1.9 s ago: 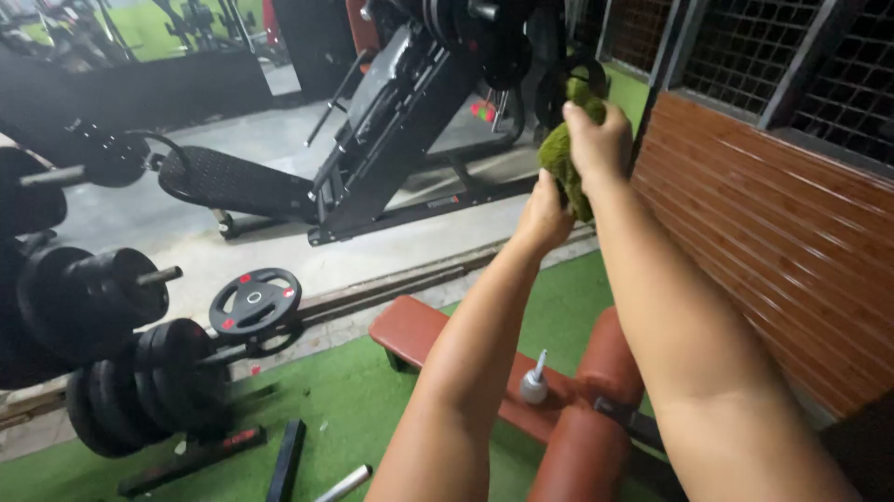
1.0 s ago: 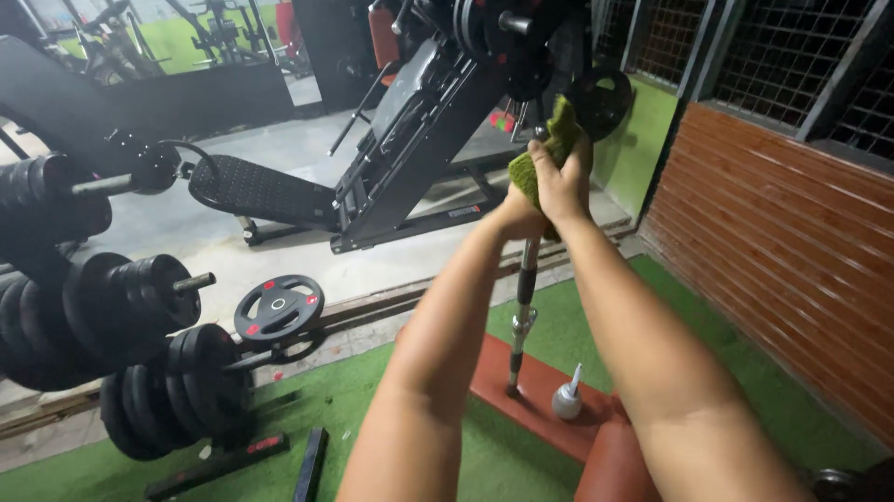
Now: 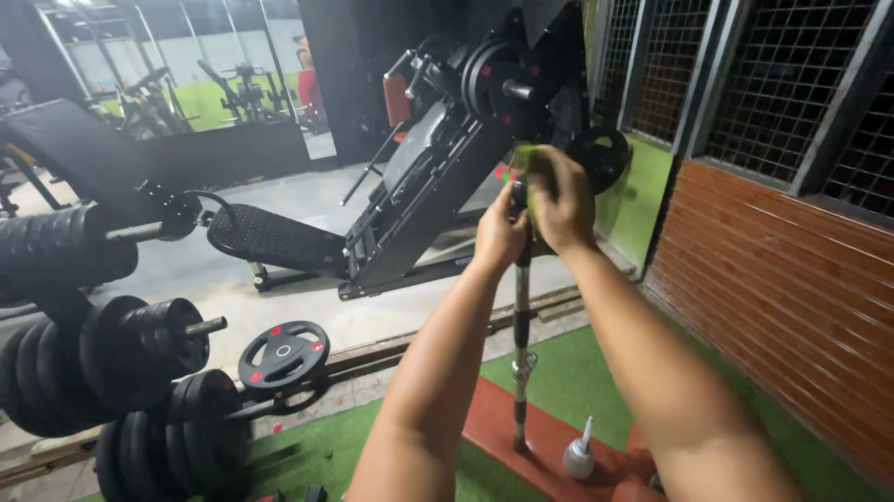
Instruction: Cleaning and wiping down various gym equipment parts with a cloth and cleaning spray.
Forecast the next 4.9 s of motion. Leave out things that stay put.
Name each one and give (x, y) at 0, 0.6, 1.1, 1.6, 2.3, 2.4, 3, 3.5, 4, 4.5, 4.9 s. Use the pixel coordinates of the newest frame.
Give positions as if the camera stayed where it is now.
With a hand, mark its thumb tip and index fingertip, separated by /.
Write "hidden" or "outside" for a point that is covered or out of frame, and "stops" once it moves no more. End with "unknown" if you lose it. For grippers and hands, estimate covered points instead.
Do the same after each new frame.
green cleaning cloth: (532, 176) (537, 232) (540, 249) (519, 284) (549, 247) (555, 191) (504, 314) (495, 308) (506, 330) (516, 349) (529, 300)
chrome pulldown bar with black grips: (522, 351) (517, 356) (518, 361) (515, 367) (506, 362) (508, 366) (501, 367) (504, 363) (501, 367) (513, 331) (512, 351)
left hand: (529, 212)/(516, 180) (528, 220)/(521, 191) (529, 222)/(517, 192) (521, 226)/(511, 199) (517, 232)/(503, 217) (523, 237)/(513, 221) (531, 224)/(501, 202) (531, 227)/(534, 220) (525, 215)/(515, 225) (535, 237)/(536, 237) (528, 225)/(518, 238)
right hand: (534, 176)/(543, 150) (547, 173)/(542, 179) (572, 216)/(563, 221) (539, 232)/(531, 228) (557, 228)/(564, 219) (553, 194)/(563, 176) (535, 244)/(524, 236) (514, 266)/(517, 251) (502, 279)/(503, 264) (502, 295)/(501, 288) (501, 301)/(506, 303)

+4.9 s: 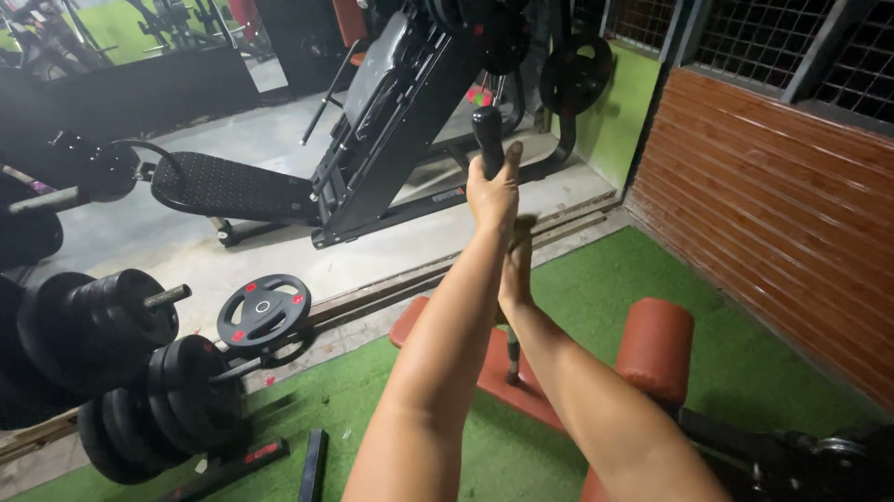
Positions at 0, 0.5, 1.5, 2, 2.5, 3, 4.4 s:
green cleaning cloth: (520, 230) (533, 140) (557, 293) (545, 299) (536, 322) (535, 306) (538, 299)
chrome pulldown bar with black grips: (506, 286) (526, 309) (557, 292) (548, 281) (538, 277) (538, 278) (529, 260)
left hand: (517, 146)/(505, 162) (488, 152)/(547, 156) (560, 235)/(548, 222) (568, 247)/(557, 234) (549, 265)/(539, 243) (550, 240)/(545, 240) (546, 262)/(532, 248)
right hand: (490, 234)/(495, 234) (525, 145)/(559, 99) (553, 236)/(567, 231) (538, 245)/(557, 239) (550, 264)/(535, 265) (551, 270)/(552, 259) (516, 298)/(528, 282)

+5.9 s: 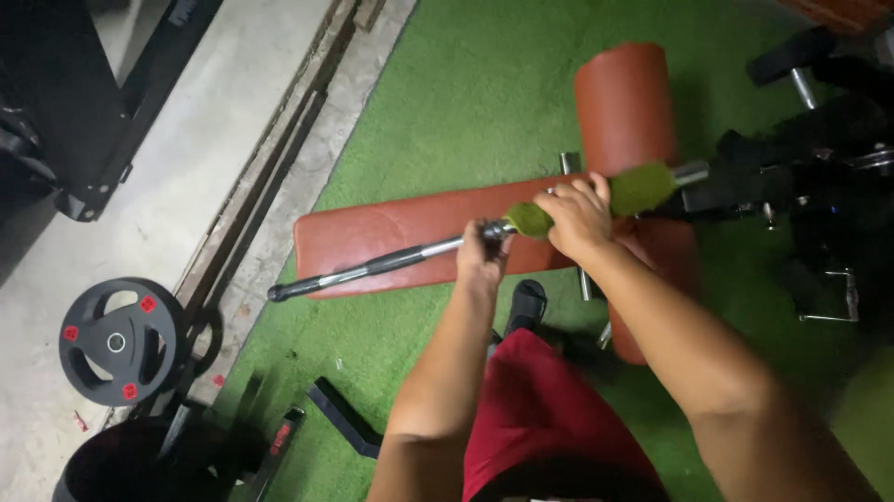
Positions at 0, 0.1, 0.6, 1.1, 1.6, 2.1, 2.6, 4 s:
green cleaning cloth: (601, 199) (616, 207) (616, 201) (610, 196) (597, 214) (570, 237) (689, 213) (698, 245)
chrome pulldown bar with black grips: (500, 229) (514, 229) (519, 212) (510, 197) (500, 219) (486, 247) (486, 247) (468, 274)
small grey spray can with nozzle: (349, 344) (349, 344) (349, 344) (564, 94) (522, 209) (476, 244) (520, 158) (545, 207)
left hand: (478, 217)/(487, 218) (492, 219)/(501, 221) (499, 270)/(499, 267) (549, 210)/(537, 196) (501, 292)/(504, 271) (448, 301)/(452, 280) (467, 203)/(467, 187) (518, 281)/(520, 268)
right hand: (559, 222)/(538, 204) (573, 226)/(554, 207) (570, 211)/(556, 203) (559, 208)/(546, 198) (554, 230)/(541, 214) (552, 253)/(533, 238) (711, 208)/(726, 197) (684, 269)/(683, 242)

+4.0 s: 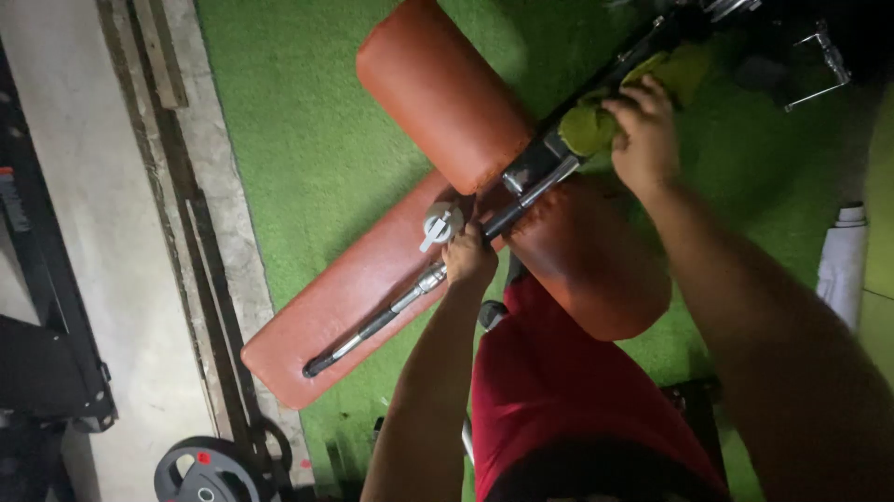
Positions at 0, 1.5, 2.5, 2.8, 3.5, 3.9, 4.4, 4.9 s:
green cleaning cloth: (622, 100) (619, 103) (617, 66) outside hidden hidden hidden hidden
chrome pulldown bar with black grips: (433, 276) (423, 263) (421, 268) (393, 266) (89, 337) outside outside outside
left hand: (482, 242)/(475, 228) (477, 220)/(469, 204) (473, 219)/(461, 206) (439, 214)/(428, 197) (141, 239)/(103, 227) (2, 269)/outside outside unknown
right hand: (623, 134)/(605, 108) (625, 116)/(624, 85) (619, 77)/(652, 45) (629, 17)/outside unknown

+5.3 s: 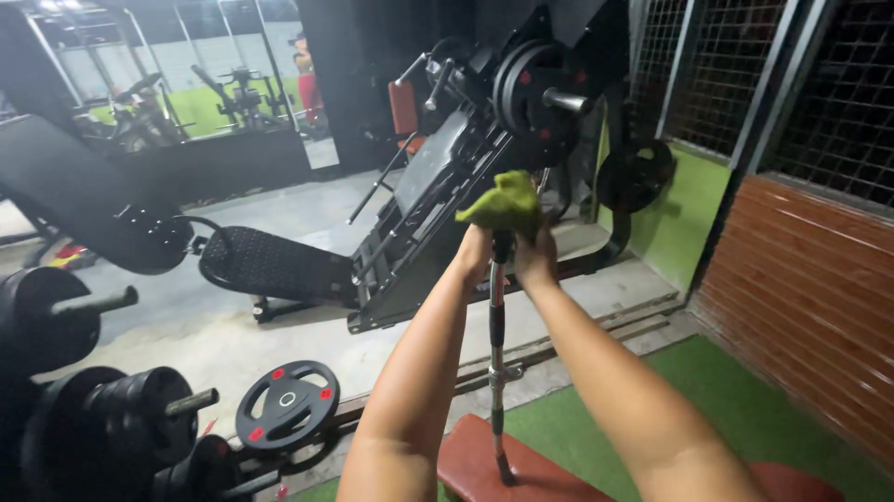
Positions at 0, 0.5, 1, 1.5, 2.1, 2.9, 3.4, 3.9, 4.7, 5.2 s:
green cleaning cloth: (504, 205) (500, 194) (519, 269) (519, 273) (514, 314) (531, 399) (525, 397) (531, 414) (558, 345) (561, 398)
chrome pulldown bar with black grips: (497, 371) (502, 382) (497, 377) (495, 371) (500, 364) (494, 389) (500, 376) (509, 377) (534, 393) (548, 403)
left hand: (492, 207)/(510, 209) (482, 211)/(518, 222) (493, 214)/(526, 224) (506, 231)/(530, 230) (492, 267)/(524, 281) (528, 348)/(523, 342) (532, 353)/(526, 345) (536, 351)/(526, 351) (547, 396)/(537, 394) (534, 386)/(546, 382)
right hand: (513, 227)/(524, 206) (514, 187)/(511, 176) (499, 273)/(510, 255) (511, 254)/(519, 237) (509, 286)/(506, 276) (541, 378)/(545, 374) (514, 372)/(514, 372) (534, 381)/(518, 378) (548, 358)/(561, 356) (532, 406)/(536, 390)

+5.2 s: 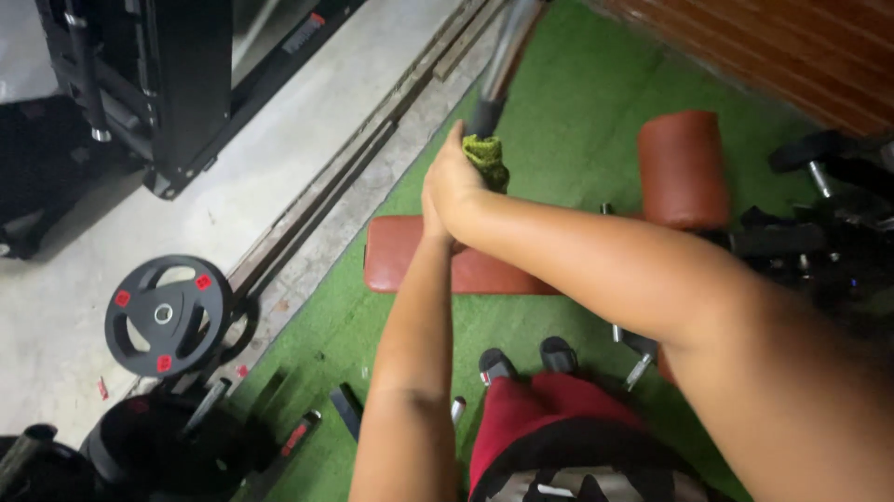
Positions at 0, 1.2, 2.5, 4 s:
green cleaning cloth: (486, 162) (748, 380) outside outside
chrome pulldown bar with black grips: (472, 174) (714, 366) outside outside
left hand: (450, 163)/(458, 147) (692, 364)/(688, 344) outside outside
right hand: (457, 188)/(452, 165) (772, 413)/(748, 389) outside outside

